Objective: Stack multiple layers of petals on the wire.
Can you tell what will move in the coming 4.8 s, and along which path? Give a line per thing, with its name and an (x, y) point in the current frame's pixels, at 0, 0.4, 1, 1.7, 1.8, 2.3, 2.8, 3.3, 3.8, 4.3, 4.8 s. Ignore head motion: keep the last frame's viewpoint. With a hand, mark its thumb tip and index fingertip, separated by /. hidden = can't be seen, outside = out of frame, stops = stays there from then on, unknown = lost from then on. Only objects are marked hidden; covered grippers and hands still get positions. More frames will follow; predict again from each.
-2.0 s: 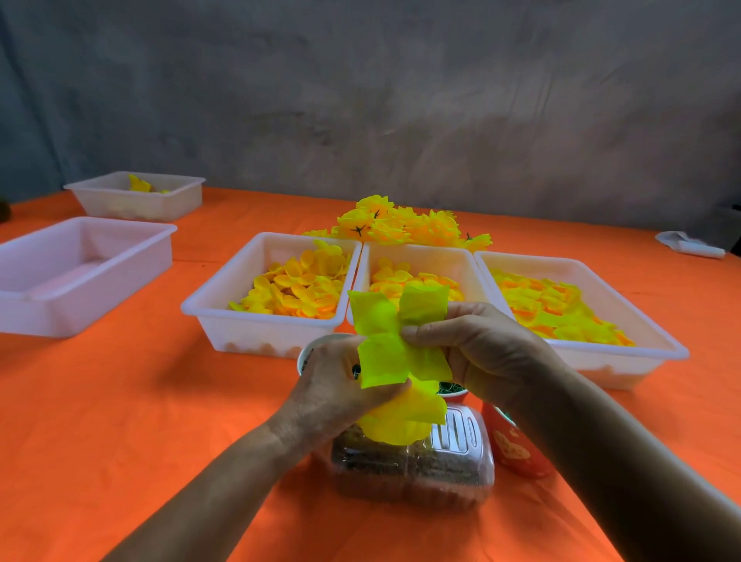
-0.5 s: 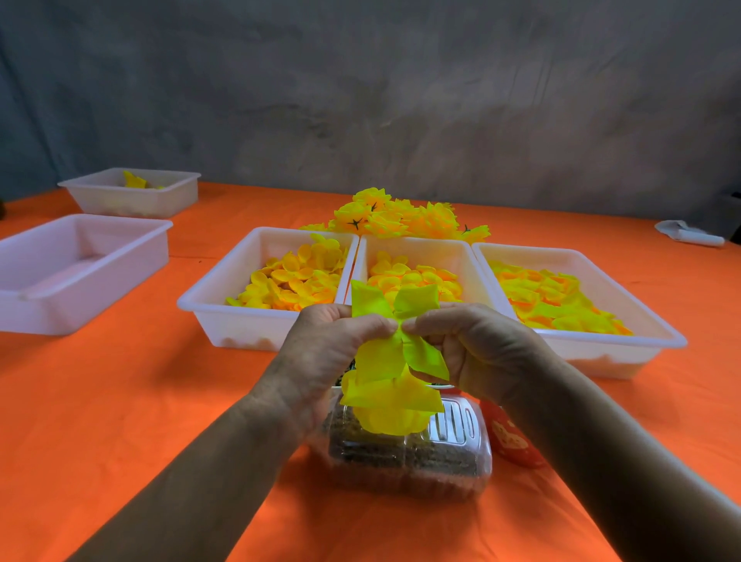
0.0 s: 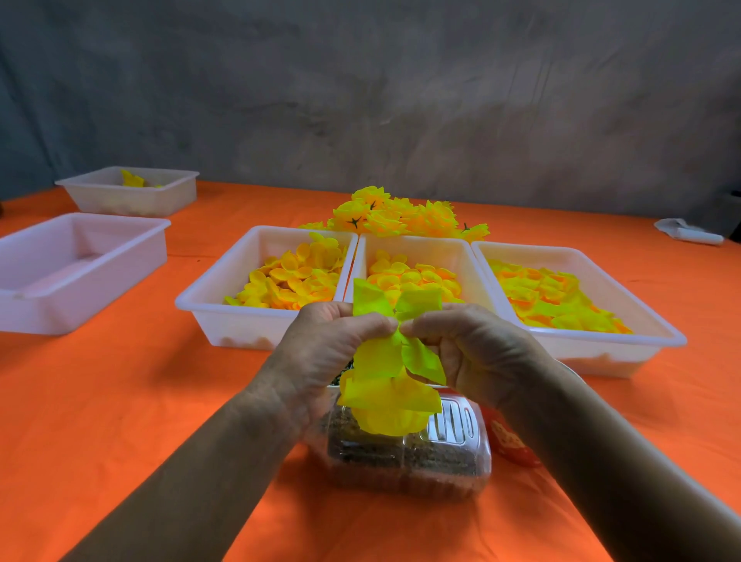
yellow-green fabric petal layer: (398, 331) (399, 335) (397, 342) (396, 357) (395, 359) (394, 365) (394, 374) (393, 378) (396, 382) (403, 386) (404, 384)
left hand: (399, 322)/(395, 322) (394, 332)/(396, 330) (380, 331)/(372, 344) (378, 340)/(376, 350) (376, 345)/(375, 357) (374, 362)/(364, 369) (374, 366)/(364, 373) (376, 373)/(354, 357) (411, 376)/(399, 369) (404, 375)/(391, 374) (408, 377)/(392, 373)
right hand: (393, 332)/(389, 318) (393, 338)/(383, 320) (396, 338)/(392, 320) (396, 352)/(396, 329) (393, 355)/(393, 332) (394, 364)/(394, 339) (394, 374)/(387, 352) (394, 375)/(393, 354) (395, 369)/(400, 345) (525, 300)/(523, 291) (558, 316)/(558, 314)

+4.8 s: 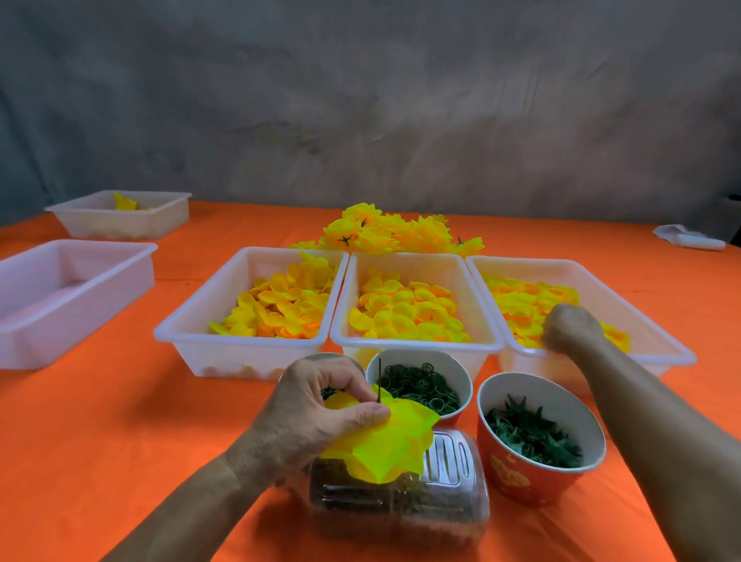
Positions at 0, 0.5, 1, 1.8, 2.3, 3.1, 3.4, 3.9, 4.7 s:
yellow-green fabric petal layer: (387, 424) (386, 426) (384, 426) (380, 419) (371, 420) stops
yellow-green fabric petal layer: hidden (535, 303) (474, 300) (405, 320) (384, 330) (380, 338) (377, 347) (376, 361) (378, 379)
left hand: (393, 414)/(375, 409) (389, 412)/(375, 409) (389, 411)/(372, 411) (385, 400)/(376, 386) (359, 341)/(342, 298) (364, 342)/(359, 332) (358, 353)/(355, 346) (384, 364)/(376, 352) (370, 374)/(369, 350)
right hand: (557, 333)/(557, 330) (538, 300)/(554, 286) (463, 308)/(467, 287) (407, 326)/(408, 311) (385, 331)/(382, 318) (383, 354)/(381, 335) (374, 364)/(375, 347) (381, 365)/(378, 352) (403, 375)/(403, 356)

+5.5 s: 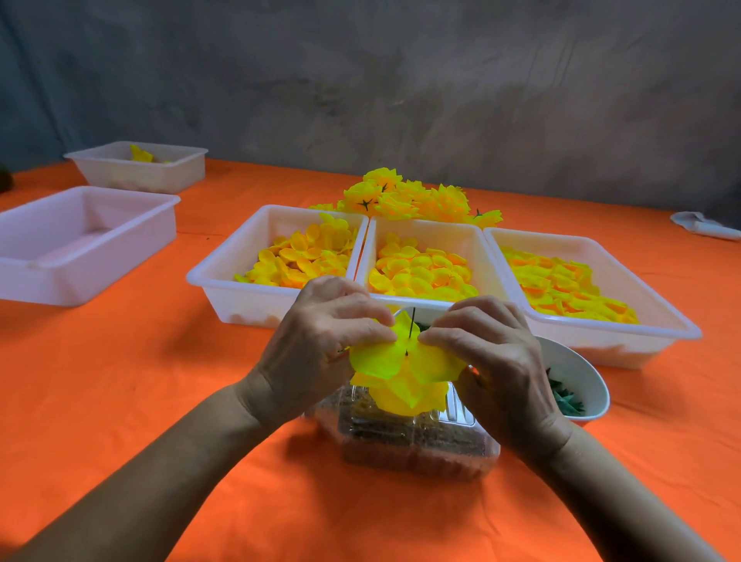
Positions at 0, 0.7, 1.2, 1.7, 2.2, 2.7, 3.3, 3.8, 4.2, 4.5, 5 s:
yellow-green fabric petal layer: (408, 352) (406, 354) (406, 354) (405, 361) (406, 365) (407, 372) (416, 364) stops
left hand: (390, 331)/(389, 334) (382, 342)/(389, 345) (380, 334)/(388, 342) (367, 369)/(389, 359) (417, 355)/(405, 354) (417, 361)/(408, 355) (411, 353)/(404, 352) (414, 353)/(406, 353) stops
right hand: (444, 344)/(424, 333) (427, 344)/(422, 343) (435, 345)/(422, 344) (441, 355)/(419, 353) (417, 348)/(411, 364) (411, 367)/(414, 362) (516, 376)/(509, 362) (520, 380)/(507, 376) (529, 384)/(507, 378) (545, 393)/(523, 383) (515, 397)/(511, 394)

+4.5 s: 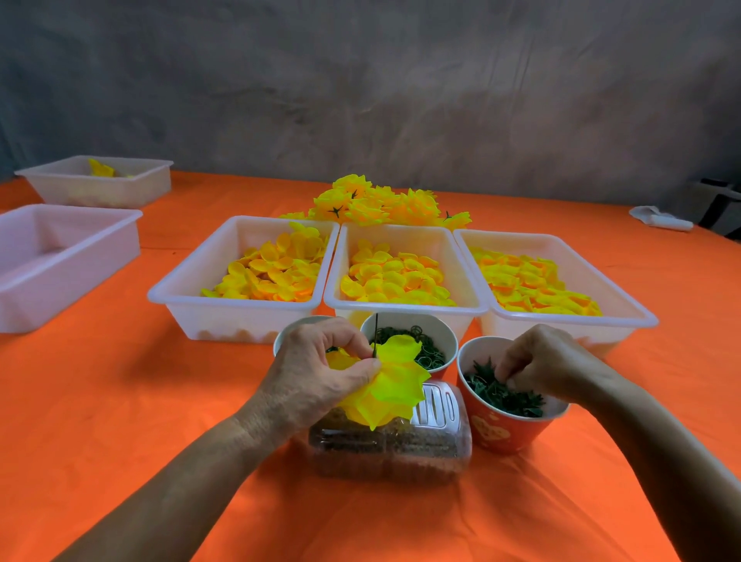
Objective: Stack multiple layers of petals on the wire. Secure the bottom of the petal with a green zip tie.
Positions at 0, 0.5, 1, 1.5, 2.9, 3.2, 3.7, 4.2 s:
green star-shaped plastic calyx: hidden hidden (492, 358) (485, 345) (369, 319) (374, 323) (370, 321) (369, 330)
right hand: (513, 387)/(492, 379) (484, 394)/(481, 391) (499, 358)/(505, 362) (490, 349)/(494, 346) (371, 319)/(361, 311) (377, 325)/(368, 314) (376, 315)/(370, 304) (385, 316)/(378, 318)

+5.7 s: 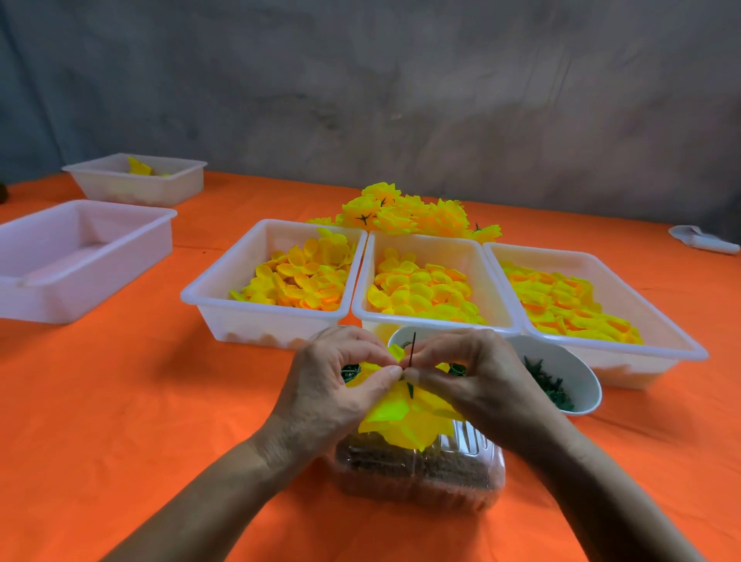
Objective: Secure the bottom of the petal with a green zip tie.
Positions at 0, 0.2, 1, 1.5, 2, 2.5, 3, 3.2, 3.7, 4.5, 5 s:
yellow fabric flower on wire stem: (409, 403) (407, 404) (405, 405) (404, 402) (402, 404) (398, 405) (404, 401) (402, 404) (401, 406) (389, 401) (387, 406)
green star-shaped plastic calyx: (410, 380) (408, 379) (401, 385) (404, 385) (404, 385) (394, 382) (402, 381) stops
left hand: (401, 369)/(402, 367) (408, 368)/(406, 365) (400, 373)/(402, 372) (404, 386)/(401, 374) (402, 387)/(405, 376) (422, 352)/(418, 356) (428, 352)/(416, 355) (426, 354)/(415, 358) stops
right hand: (394, 371)/(394, 371) (401, 373)/(404, 369) (401, 382)/(394, 372) (392, 382)/(404, 382) (394, 382)/(396, 379) (389, 377)/(398, 387) (397, 383)/(388, 365) (395, 390)/(384, 377) (398, 390)/(384, 369) (391, 368)/(399, 385) (389, 375)/(397, 384)

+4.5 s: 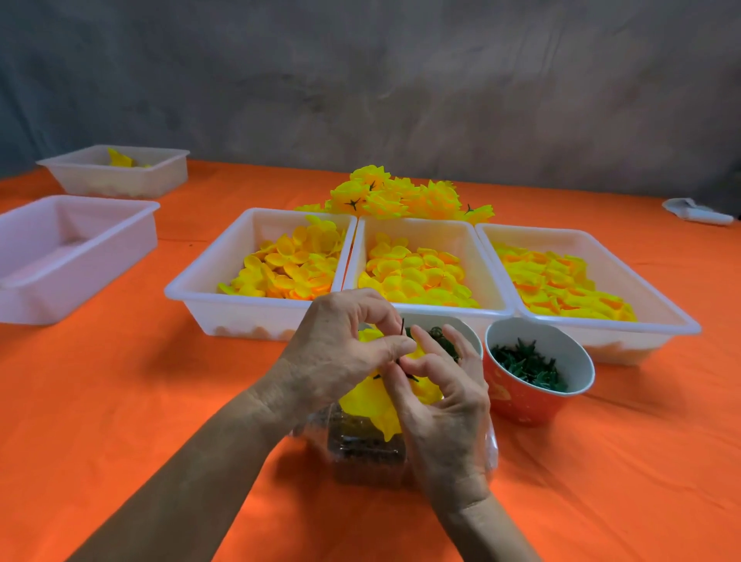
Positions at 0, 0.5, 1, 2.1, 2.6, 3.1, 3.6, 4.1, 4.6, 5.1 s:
yellow fabric flower on wire stem: (380, 394) (378, 398) (377, 396) (392, 379) (391, 366) (392, 334) (496, 254) (471, 259) (440, 270) (464, 237)
green star-shaped plastic calyx: (394, 370) (393, 370) (394, 370) (394, 368) (393, 352) (397, 317) hidden hidden hidden (459, 255)
left hand: (414, 342)/(403, 347) (415, 346)/(401, 351) (416, 345)/(401, 349) (334, 335)/(354, 316) (397, 410)/(399, 363) (405, 382)/(402, 372) (401, 387)/(398, 365) (443, 221)/(441, 237) (419, 235)/(422, 225) (428, 272)/(428, 259)
right hand: (381, 360)/(390, 377) (379, 367)/(387, 376) (377, 368)/(387, 370) (389, 361)/(389, 361) (391, 343)/(392, 346) (394, 304)/(395, 308) (488, 258)/(484, 248) (483, 264)/(457, 244) (435, 303)/(428, 293) (447, 271)/(441, 269)

